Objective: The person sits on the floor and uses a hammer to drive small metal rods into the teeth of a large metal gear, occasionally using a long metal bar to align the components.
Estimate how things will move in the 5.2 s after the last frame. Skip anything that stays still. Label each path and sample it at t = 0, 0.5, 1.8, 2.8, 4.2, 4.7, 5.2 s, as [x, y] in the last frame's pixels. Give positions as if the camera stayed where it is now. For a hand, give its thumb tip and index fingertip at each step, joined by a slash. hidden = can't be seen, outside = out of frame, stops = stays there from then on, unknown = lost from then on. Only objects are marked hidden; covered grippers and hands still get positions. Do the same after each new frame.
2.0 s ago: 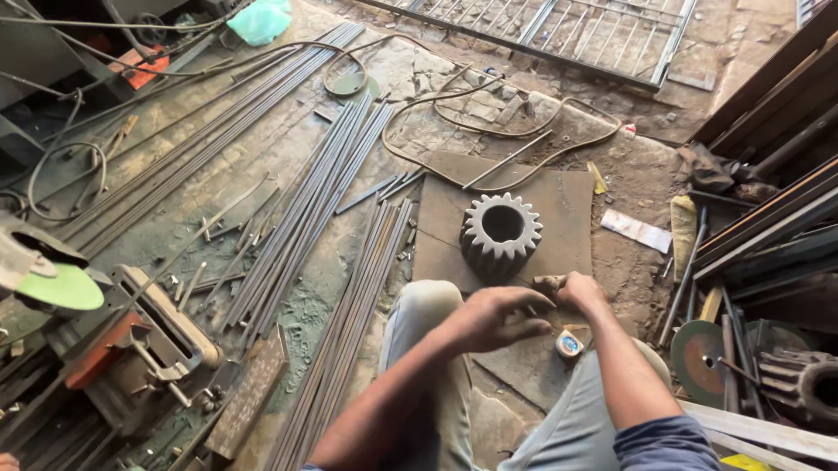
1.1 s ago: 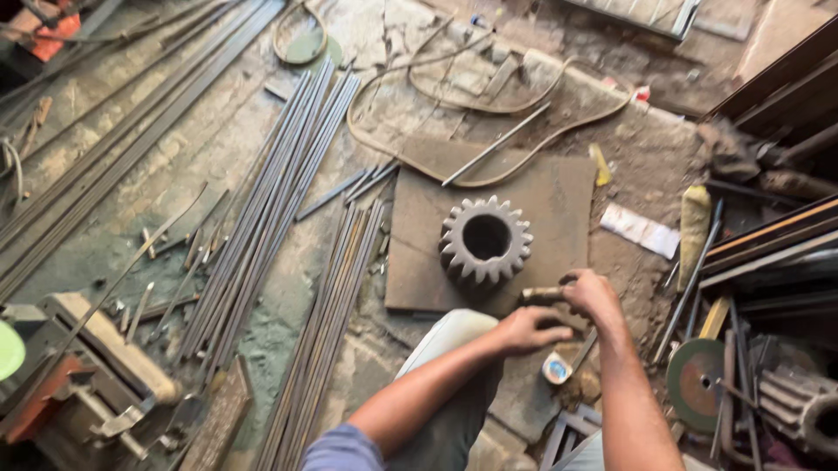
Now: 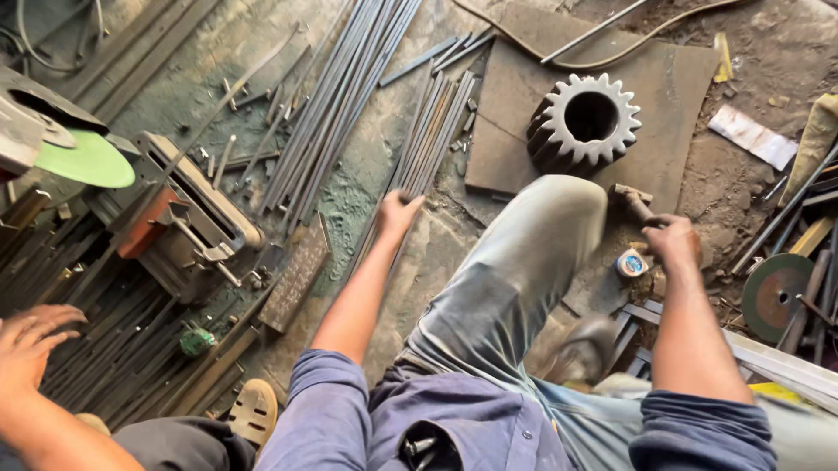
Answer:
hammer: [638, 207] [639, 206] [639, 214] hidden [700, 152] [674, 122] [617, 193]
long thin metal rod: hidden [376, 221] [566, 125] [825, 29] [642, 107] [600, 125] [599, 129]
left hand: [423, 199]/[410, 199] [360, 278]/[348, 272] [486, 201]/[486, 199] [782, 97]/[801, 130] [524, 192]/[519, 194] [479, 223]/[479, 228] [481, 224]/[478, 234]
right hand: [646, 232]/[650, 223] [655, 209]/[656, 203] [641, 232]/[648, 219] [645, 219]/[672, 210] [653, 222]/[642, 222] [650, 189]/[643, 188] [608, 240]/[610, 244]

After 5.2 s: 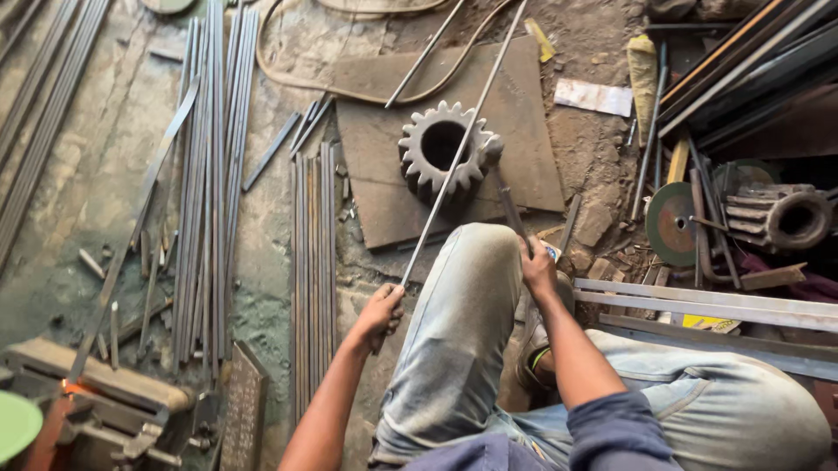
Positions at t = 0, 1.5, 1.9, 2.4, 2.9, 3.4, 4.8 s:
hammer: [504, 196] [508, 195] [518, 140] [533, 102] [490, 150] [510, 191] [503, 198]
long thin metal rod: [458, 157] [463, 134] [447, 174] [424, 228] [403, 273] [361, 197] [530, 193]
left hand: [402, 288]/[404, 297] [428, 228]/[432, 242] [402, 298]/[407, 307] [377, 363]/[382, 373] [356, 397]/[358, 411] [353, 281]/[367, 293] [531, 229]/[562, 221]
right hand: [517, 241]/[523, 241] [524, 243]/[516, 259] [526, 208]/[515, 224] [548, 177]/[533, 197] [501, 187]/[509, 208] [517, 231]/[524, 246] [517, 254]/[517, 268]

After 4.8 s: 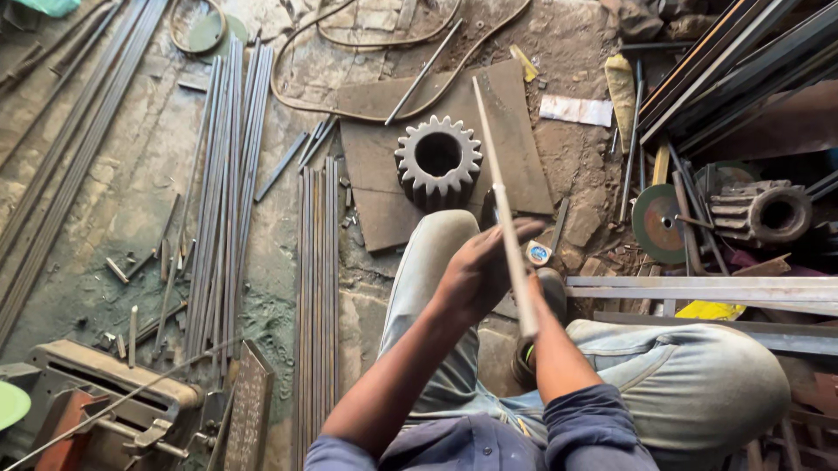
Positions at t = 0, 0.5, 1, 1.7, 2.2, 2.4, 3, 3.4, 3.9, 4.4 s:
hammer: [492, 207] [495, 208] [501, 204] [509, 155] [491, 147] [469, 176] [482, 116] [498, 84] [480, 192] [483, 199]
long thin metal rod: [499, 194] [517, 180] [472, 194] [445, 185] [420, 228] [419, 230] [404, 268] [400, 264] [401, 270] [431, 200]
left hand: [500, 227]/[531, 220] [510, 193]/[542, 207] [464, 189]/[492, 207] [391, 300]/[393, 311] [369, 345]/[373, 357] [363, 356]/[366, 367] [347, 392]/[347, 416] [347, 389]/[343, 395] [363, 400]/[353, 400] [422, 245]/[412, 256]
right hand: [507, 261]/[508, 275] [508, 265]/[509, 272] [512, 271]/[514, 285] [517, 220]/[512, 229] [508, 208]/[503, 222] [498, 212]/[503, 236] [499, 170]/[495, 189] [506, 153]/[498, 175] [497, 230]/[508, 250] [491, 216]/[494, 219]

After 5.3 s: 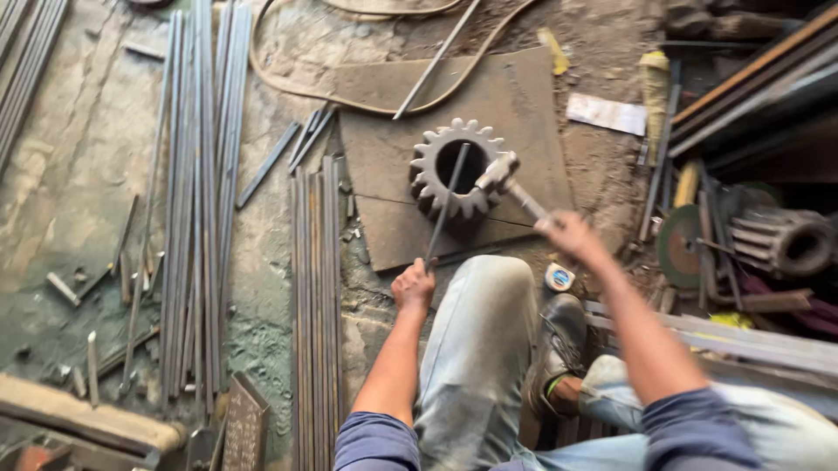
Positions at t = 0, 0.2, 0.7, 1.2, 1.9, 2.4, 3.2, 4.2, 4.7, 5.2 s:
hammer: [520, 196] [515, 245] [527, 299] [528, 278] [532, 301] [534, 317] [545, 218] [513, 202] stops
long thin metal rod: [443, 216] [437, 217] [424, 289] [462, 190] [623, 167] [614, 166] [481, 159] [453, 219] [467, 217] [593, 210]
left hand: [433, 263]/[420, 269] [429, 265]/[413, 271] [391, 395]/[384, 405] [434, 274]/[433, 274] [621, 236]/[642, 257] [617, 230]/[646, 252] [444, 257]/[445, 267] [413, 329]/[415, 330] [449, 285]/[457, 300] [606, 272]/[635, 290]
right hand: [534, 224]/[542, 227] [521, 290]/[521, 297] [521, 314]/[521, 286] [545, 310]/[525, 293] [533, 298]/[538, 290] [528, 329]/[525, 301] [544, 267]/[542, 267] [520, 264]/[521, 254] [529, 262]/[519, 265] [531, 272]/[525, 260]

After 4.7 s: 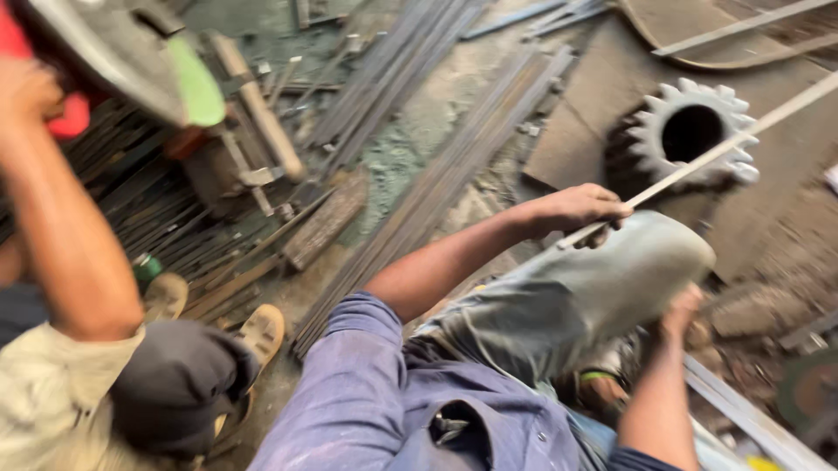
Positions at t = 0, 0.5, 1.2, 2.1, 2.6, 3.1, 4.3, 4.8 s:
hammer: [711, 203] [700, 207] [708, 196] [730, 190] outside [715, 209] [665, 214] [671, 214]
long thin metal rod: [707, 157] outside outside [648, 173] [562, 205] [551, 212] hidden hidden
left hand: [625, 208]/[614, 229] outside outside [485, 235]/[475, 246] [411, 267]/[398, 275] [407, 281]/[400, 288] [428, 103]/[425, 99] [431, 171]/[416, 171]
right hand: [679, 267]/[663, 264] [665, 280]/[666, 268] [664, 287]/[658, 281] [705, 239]/[689, 247] outside/[826, 202] [682, 249]/[669, 259] [624, 288]/[632, 283] [623, 294]/[632, 288]

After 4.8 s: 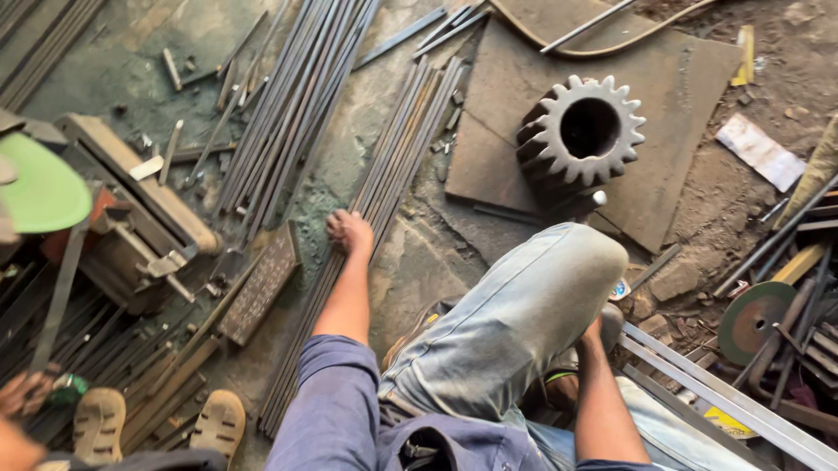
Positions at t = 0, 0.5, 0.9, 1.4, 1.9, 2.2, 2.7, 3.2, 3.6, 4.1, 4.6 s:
hammer: [591, 207] [592, 213] [588, 213] [597, 211] [594, 211] [591, 211] [589, 213] [588, 214] [589, 213] [593, 218] [830, 206]
long thin metal rod: hidden hidden hidden [621, 113] [583, 155] [629, 138] outside [646, 123] [543, 171] [620, 131] [603, 146]
left hand: [357, 211]/[342, 214] [361, 211]/[348, 210] [400, 228]/[397, 227] [517, 180]/[508, 170] [450, 243]/[436, 241] [562, 210]/[552, 220] [794, 227]/[830, 235] [583, 190]/[589, 205] [440, 283]/[428, 291] [538, 192]/[532, 189] [517, 201]/[512, 201]
right hand: [566, 292]/[573, 283] [577, 286]/[579, 287] [567, 285]/[570, 293] [576, 283]/[574, 295] [571, 283]/[570, 292] [571, 284]/[571, 295] [577, 283]/[572, 294] [568, 286]/[565, 297] [566, 285]/[567, 290] [579, 285]/[570, 293] [744, 260]/[715, 241]

